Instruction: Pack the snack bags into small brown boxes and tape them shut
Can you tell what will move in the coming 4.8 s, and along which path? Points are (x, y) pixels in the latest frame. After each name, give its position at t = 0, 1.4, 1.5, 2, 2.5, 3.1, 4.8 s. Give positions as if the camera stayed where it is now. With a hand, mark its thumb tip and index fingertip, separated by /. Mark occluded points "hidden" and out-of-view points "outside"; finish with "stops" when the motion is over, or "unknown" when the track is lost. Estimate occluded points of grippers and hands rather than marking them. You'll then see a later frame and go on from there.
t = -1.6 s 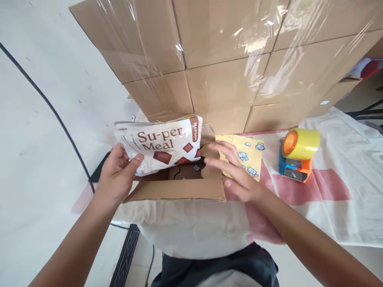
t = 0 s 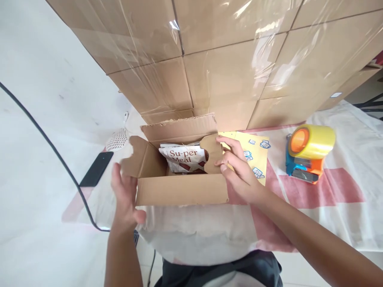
small brown cardboard box: (178, 166) (182, 158) stops
orange and blue tape dispenser with yellow roll: (308, 153) (314, 153) (311, 156) (289, 153) (279, 151) (289, 144) (278, 157)
left hand: (141, 212)/(111, 162) (178, 172)/(174, 155) (185, 179)/(182, 168) (268, 179)/(260, 193) (257, 181)/(258, 193) (265, 199)/(256, 218) (277, 188)/(283, 193)
right hand: (223, 165)/(216, 169) (332, 133)/(314, 151) (329, 133)/(314, 153) (307, 138)/(292, 159) (299, 138)/(280, 157) (313, 127)/(307, 140) (283, 142)/(282, 145)

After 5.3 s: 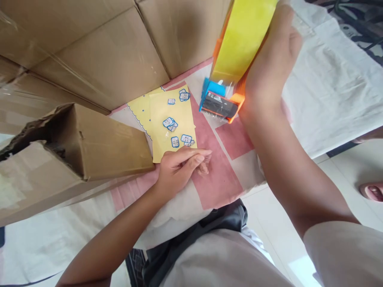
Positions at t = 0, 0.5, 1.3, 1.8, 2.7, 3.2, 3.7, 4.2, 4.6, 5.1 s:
small brown cardboard box: (66, 163) (66, 163) (66, 163) (66, 163) (66, 163) (68, 171) (75, 169) (62, 168) (59, 169) (59, 169)
orange and blue tape dispenser with yellow roll: (235, 64) (223, 68) stops
strip of clear tape: (207, 158) (188, 161) (115, 235) (83, 255) outside outside (18, 168) (12, 170) stops
left hand: (204, 155)/(213, 153) (182, 150)/(195, 145) (126, 231)/(142, 236) (96, 255)/(106, 225) outside outside (23, 194)/(30, 172) (57, 200)/(37, 182) (67, 218)/(51, 208) (163, 138)/(167, 141)
right hand: outside/(263, 42) (215, 23)/(216, 77) (80, 252)/(109, 250) (51, 263)/(71, 266) unknown

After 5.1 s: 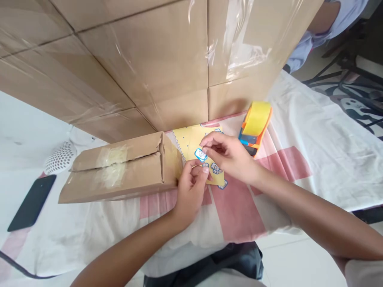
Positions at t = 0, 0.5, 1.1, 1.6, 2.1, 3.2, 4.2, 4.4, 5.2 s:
small blue and white sticker: (201, 155) (198, 165) (203, 171) (203, 172) (203, 173) (204, 173) (204, 173) (204, 175) (204, 165)
left hand: (208, 165)/(205, 167) (199, 169)/(201, 177) (202, 177)/(206, 184) (201, 177)/(206, 184) (202, 182)/(207, 186) (201, 182)/(203, 184) (197, 177)/(204, 172) (197, 172)/(201, 183) (196, 172)/(198, 174)
right hand: (203, 149)/(202, 149) (211, 167)/(205, 167) (210, 171)/(217, 183) (205, 175)/(213, 181) (212, 171)/(217, 186) (206, 168)/(208, 165) (210, 169)/(208, 175) (209, 169)/(205, 173) (212, 159)/(207, 163)

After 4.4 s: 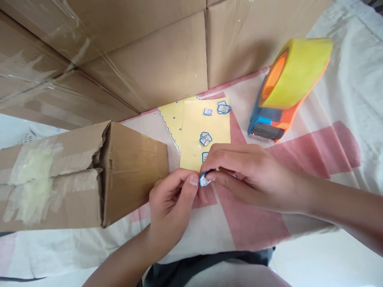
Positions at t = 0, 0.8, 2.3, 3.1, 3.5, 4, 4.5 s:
small blue and white sticker: (205, 180) (203, 163) (202, 158) (203, 172) (206, 172) (212, 176) (219, 184)
left hand: (194, 175)/(200, 188) (192, 174)/(196, 174) (195, 162)/(194, 152) (194, 171)/(198, 174) (194, 175)/(203, 170) (198, 176)/(213, 179) (205, 181)/(218, 191)
right hand: (212, 173)/(206, 182) (216, 155)/(209, 161) (210, 161)/(213, 159) (207, 173)/(207, 174) (203, 188)/(207, 186) (211, 179)/(210, 186) (213, 182)/(225, 195)

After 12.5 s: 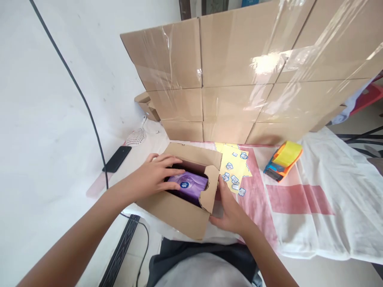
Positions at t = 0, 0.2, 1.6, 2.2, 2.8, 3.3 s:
orange and blue tape dispenser with yellow roll: (284, 160) (284, 160) hidden (267, 165) (240, 162) (238, 163)
small brown cardboard box: (181, 194) (182, 193) (185, 173) (171, 161) stops
left hand: (177, 186)/(184, 174) (154, 225)/(160, 179) (176, 186)/(175, 168) (170, 176)/(163, 165) (228, 185)/(224, 190) (229, 175)/(229, 174)
right hand: (208, 217)/(220, 177) (220, 209)/(219, 179) unknown

